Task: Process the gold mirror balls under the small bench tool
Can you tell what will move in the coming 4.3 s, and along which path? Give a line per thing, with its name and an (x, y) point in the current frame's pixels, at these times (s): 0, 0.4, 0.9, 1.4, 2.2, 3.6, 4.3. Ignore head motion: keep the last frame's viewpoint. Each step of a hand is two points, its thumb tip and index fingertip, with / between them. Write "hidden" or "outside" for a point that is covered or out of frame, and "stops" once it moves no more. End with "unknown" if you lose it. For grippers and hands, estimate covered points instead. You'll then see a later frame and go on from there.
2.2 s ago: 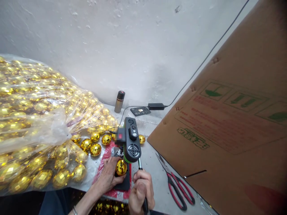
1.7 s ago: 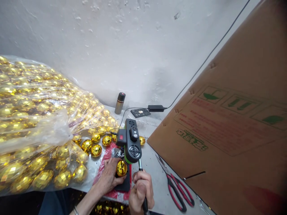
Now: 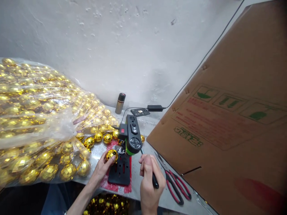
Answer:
gold mirror ball: (112, 156) (119, 161) (119, 162) (119, 161) (122, 164) (122, 165) (117, 177)
metal drill press lever with black grip: (150, 170) (148, 171) (149, 172) (149, 171) (143, 178) (136, 177) (149, 171)
left hand: (115, 155)/(113, 151) (121, 166)/(118, 154) (120, 166)/(117, 156) (120, 166)/(117, 154) (123, 170)/(122, 160) (123, 171)/(122, 161) (118, 187)/(117, 160)
right hand: (148, 157)/(140, 169) (147, 161)/(139, 171) (146, 162)/(138, 172) (147, 159)/(139, 172) (141, 173)/(133, 178) (136, 177)/(128, 180) (145, 161)/(138, 169)

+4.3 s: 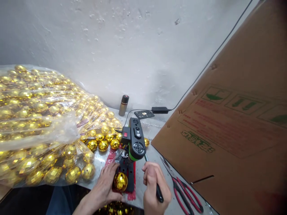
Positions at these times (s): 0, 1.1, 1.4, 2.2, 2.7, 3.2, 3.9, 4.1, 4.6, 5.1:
gold mirror ball: (104, 146) (123, 168) (124, 170) (124, 168) (128, 169) (127, 169) stops
metal drill press lever with black grip: (154, 179) (152, 180) (152, 180) (154, 179) (153, 180) (152, 182) (147, 184) (147, 184) (147, 185) (142, 185)
left hand: (122, 193)/(120, 164) (123, 171)/(122, 158) (123, 175)/(124, 159) (123, 173)/(123, 162) (126, 174)/(127, 163) stops
right hand: (150, 168)/(142, 176) (149, 168)/(141, 177) (149, 169)/(141, 179) (151, 165)/(145, 179) (150, 167)/(142, 178) (149, 172)/(140, 179) (144, 179)/(136, 186) (144, 179)/(135, 185) (144, 180)/(136, 186) (141, 182)/(133, 185)

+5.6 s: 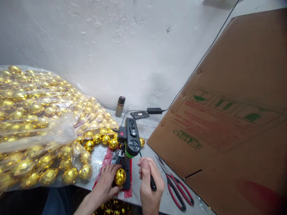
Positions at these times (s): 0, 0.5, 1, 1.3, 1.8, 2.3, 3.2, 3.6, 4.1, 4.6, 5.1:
gold mirror ball: (113, 144) (111, 148) (108, 152) (114, 163) (117, 165) (122, 167) (122, 168) (122, 168) (123, 168) (123, 168) (119, 177)
metal drill press lever with black grip: (148, 173) (145, 176) (146, 175) (148, 171) (148, 172) (148, 174) (143, 180) (143, 181) (143, 180) (138, 180) (148, 173)
left hand: (119, 188)/(121, 167) (114, 148)/(119, 142) (110, 148)/(110, 147) (115, 157)/(114, 159) (123, 167)/(117, 158) (122, 172)/(122, 160) (123, 175)/(123, 161) (122, 175)/(124, 162) (123, 175)/(123, 162) (123, 176)/(124, 162) (120, 188)/(120, 165)
right hand: (145, 162)/(138, 170) (142, 167)/(135, 174) (144, 165)/(136, 174) (146, 159)/(138, 170) (145, 161)/(138, 171) (145, 163)/(137, 172) (141, 176)/(133, 181) (141, 175)/(133, 181) (140, 175)/(133, 182) (138, 179)/(130, 184) (146, 161)/(139, 170)

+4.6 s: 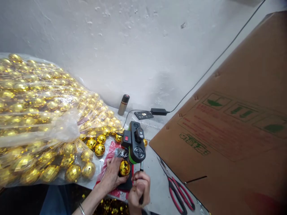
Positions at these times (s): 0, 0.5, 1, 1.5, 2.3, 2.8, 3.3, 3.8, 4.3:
gold mirror ball: (125, 168) (120, 177) hidden hidden hidden hidden hidden hidden hidden
gold mirror ball: (100, 150) (100, 150) (104, 151) (119, 163) (127, 170) stops
metal drill press lever with black grip: (141, 184) (156, 180) (153, 183) (158, 180) (157, 182) (148, 185) (148, 185) (147, 186) (138, 184)
left hand: (124, 176)/(125, 162) (120, 188)/(121, 165) (105, 151)/(103, 144) (120, 159)/(116, 152) (124, 174)/(122, 161) stops
right hand: (142, 182)/(133, 187) (154, 167)/(145, 176) (151, 172)/(142, 179) (156, 165)/(146, 177) (153, 170)/(144, 178) (145, 179)/(136, 184) (145, 180)/(136, 185) (145, 181)/(136, 186) (139, 183)/(131, 185)

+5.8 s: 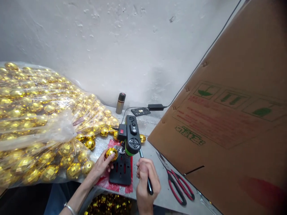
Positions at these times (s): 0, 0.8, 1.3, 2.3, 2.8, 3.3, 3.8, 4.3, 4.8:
gold mirror ball: (112, 155) (121, 164) (122, 164) (123, 164) (123, 164) (123, 164) (123, 163) (124, 164) hidden
gold mirror ball: (90, 144) (90, 144) (90, 144) (90, 144) (90, 144) (90, 144) (90, 144) (90, 144) (99, 150)
left hand: (115, 152)/(114, 151) (123, 171)/(121, 157) (123, 169)/(121, 157) (122, 170)/(123, 159) (122, 170)/(123, 158) (123, 170)/(123, 158) (123, 170)/(123, 158) (124, 171)/(123, 158) (102, 147)/(101, 147)
right hand: (143, 164)/(135, 171) (143, 164)/(136, 173) (145, 162)/(137, 170) (141, 171)/(133, 177) (140, 172)/(133, 178) (140, 173)/(133, 178) (139, 173)/(132, 180) (142, 167)/(135, 175) (143, 164)/(135, 172)

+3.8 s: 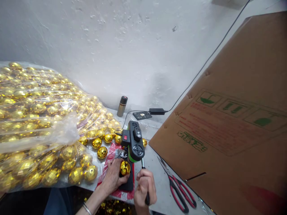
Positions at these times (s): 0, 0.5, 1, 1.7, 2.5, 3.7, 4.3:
gold mirror ball: (102, 152) (102, 152) (103, 153) (118, 164) (123, 170) stops
metal drill press lever with black grip: (145, 182) (151, 182) (152, 181) (154, 178) (154, 180) (148, 184) (148, 184)
left hand: (125, 175)/(125, 162) (125, 176)/(125, 163) (104, 151)/(102, 151) (119, 160)/(118, 154) (123, 174)/(123, 161) stops
right hand: (143, 180)/(136, 187) (146, 174)/(140, 182) (148, 171)/(141, 178) (151, 166)/(143, 175) (150, 169)/(143, 177) (145, 179)/(137, 185) (145, 179)/(137, 185)

